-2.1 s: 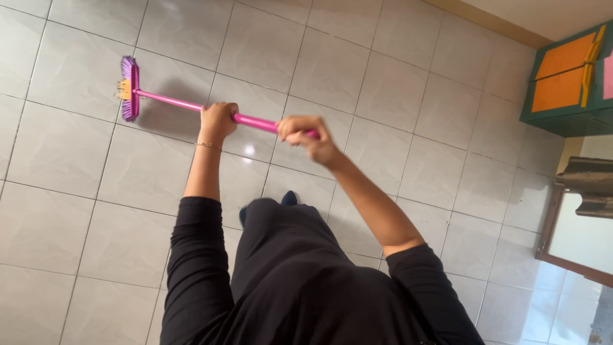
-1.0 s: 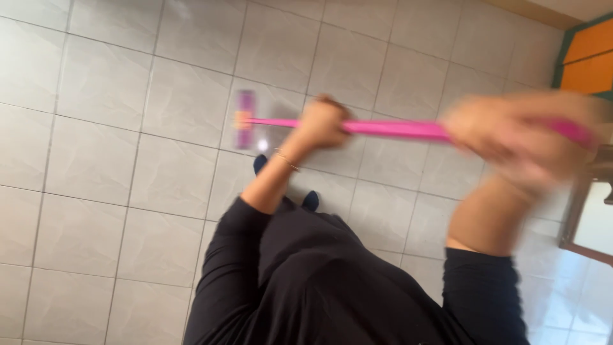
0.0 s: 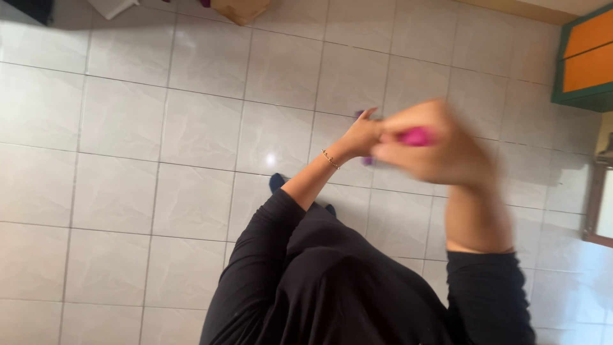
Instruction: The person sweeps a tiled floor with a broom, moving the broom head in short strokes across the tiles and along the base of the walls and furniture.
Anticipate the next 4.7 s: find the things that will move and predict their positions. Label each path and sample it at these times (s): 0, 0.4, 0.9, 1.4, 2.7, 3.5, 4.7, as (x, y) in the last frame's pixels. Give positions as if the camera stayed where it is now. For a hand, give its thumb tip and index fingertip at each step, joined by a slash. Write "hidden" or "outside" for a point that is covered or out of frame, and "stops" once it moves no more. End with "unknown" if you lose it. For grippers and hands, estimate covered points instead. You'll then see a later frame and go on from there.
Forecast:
pink broom with purple and orange bristles: (407, 137) (194, 91) (353, 102) (341, 97) (434, 35) (427, 25) outside
left hand: (393, 144)/(397, 135) (247, 96)/(240, 101) (361, 119)/(361, 117) (358, 92)/(361, 77) (422, 57)/(422, 49) (403, 60)/(411, 52) (457, 29)/outside
right hand: (384, 150)/(408, 155) (295, 92)/(291, 103) (367, 83)/(376, 93) (306, 72)/(325, 77) outside/(460, 3) outside outside

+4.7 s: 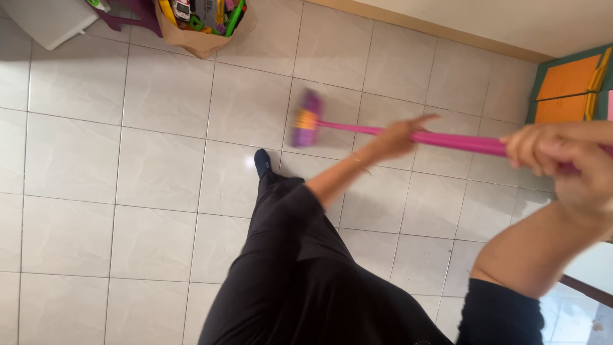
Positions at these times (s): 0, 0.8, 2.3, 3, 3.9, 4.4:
pink broom with purple and orange bristles: (421, 137) (227, 69) (510, 87) (437, 39) outside outside
left hand: (404, 140)/(429, 116) (237, 78)/(242, 66) (470, 115)/(495, 108) (407, 61)/(416, 59) outside outside
right hand: (537, 156)/(511, 147) (299, 76)/(305, 82) outside (587, 35)/(573, 50) outside outside

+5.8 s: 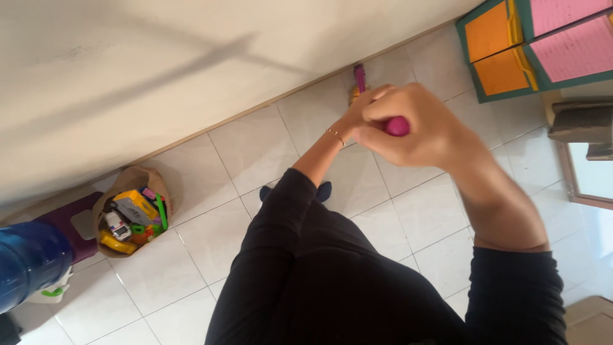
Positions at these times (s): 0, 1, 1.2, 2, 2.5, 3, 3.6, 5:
pink broom with purple and orange bristles: (393, 125) (441, 101) (456, 84) (366, 221) (250, 318) (269, 278) (357, 273) (345, 322)
left hand: (391, 122)/(399, 99) (426, 108)/(438, 106) (440, 115)/(450, 110) (351, 216)/(354, 213) (230, 296)/(233, 295) (254, 251)/(258, 247) (333, 244)/(338, 244) (292, 307)/(296, 303)
right hand: (364, 138)/(398, 139) (488, 127)/(519, 130) (453, 116)/(477, 120) (339, 317)/(345, 303) outside outside outside outside

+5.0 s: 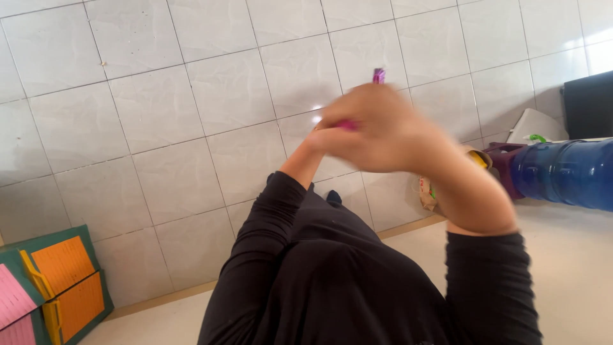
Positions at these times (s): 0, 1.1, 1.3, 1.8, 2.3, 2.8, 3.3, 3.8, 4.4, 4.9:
pink broom with purple and orange bristles: (351, 124) (319, 100) (312, 87) (226, 81) outside (250, 28) outside outside outside outside
left hand: (377, 117)/(371, 119) (349, 104)/(345, 103) (326, 108)/(325, 105) (232, 95)/(226, 99) (390, 20)/(386, 23) (254, 58)/(249, 61) outside (388, 4)/(381, 1) (267, 27)/(262, 28) outside
right hand: (336, 133)/(354, 136) (279, 87)/(301, 91) (295, 85)/(309, 89) (301, 69)/(296, 81) outside outside/(318, 2) outside outside outside outside

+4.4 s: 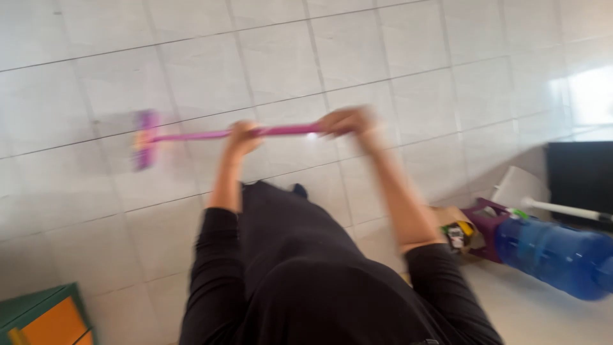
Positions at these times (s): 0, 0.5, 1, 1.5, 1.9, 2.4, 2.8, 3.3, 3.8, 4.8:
pink broom with purple and orange bristles: (261, 132) (293, 132) (163, 153) (251, 119) (159, 124) (201, 86) (230, 80) (165, 69) outside outside
left hand: (263, 134)/(257, 134) (304, 132)/(299, 133) (181, 149)/(180, 153) (294, 114)/(293, 112) (192, 129)/(186, 130) (233, 95)/(229, 98) (267, 94)/(259, 89) (185, 83)/(184, 88) (340, 1)/outside outside
right hand: (349, 118)/(333, 137) (255, 161)/(259, 169) (230, 143)/(229, 152) (198, 134)/(193, 140) (194, 120)/(192, 123) (264, 38)/(266, 70) (171, 95)/(187, 99) (240, 56)/(236, 69) outside outside

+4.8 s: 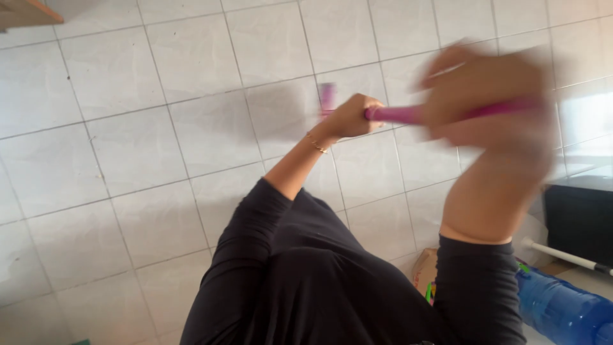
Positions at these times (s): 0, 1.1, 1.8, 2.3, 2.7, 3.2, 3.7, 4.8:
pink broom with purple and orange bristles: (374, 114) (302, 83) (155, 105) (308, 55) (215, 49) (208, 28) (208, 2) outside
left hand: (378, 122)/(378, 117) (314, 95)/(309, 97) (180, 111)/(181, 114) (338, 85)/(335, 84) (245, 82)/(238, 81) (233, 54)/(229, 60) (254, 49)/(252, 46) outside
right hand: (441, 120)/(439, 130) (409, 36)/(412, 69) (205, 83)/(209, 96) (308, 8)/(329, 15) outside/(264, 14) outside outside outside

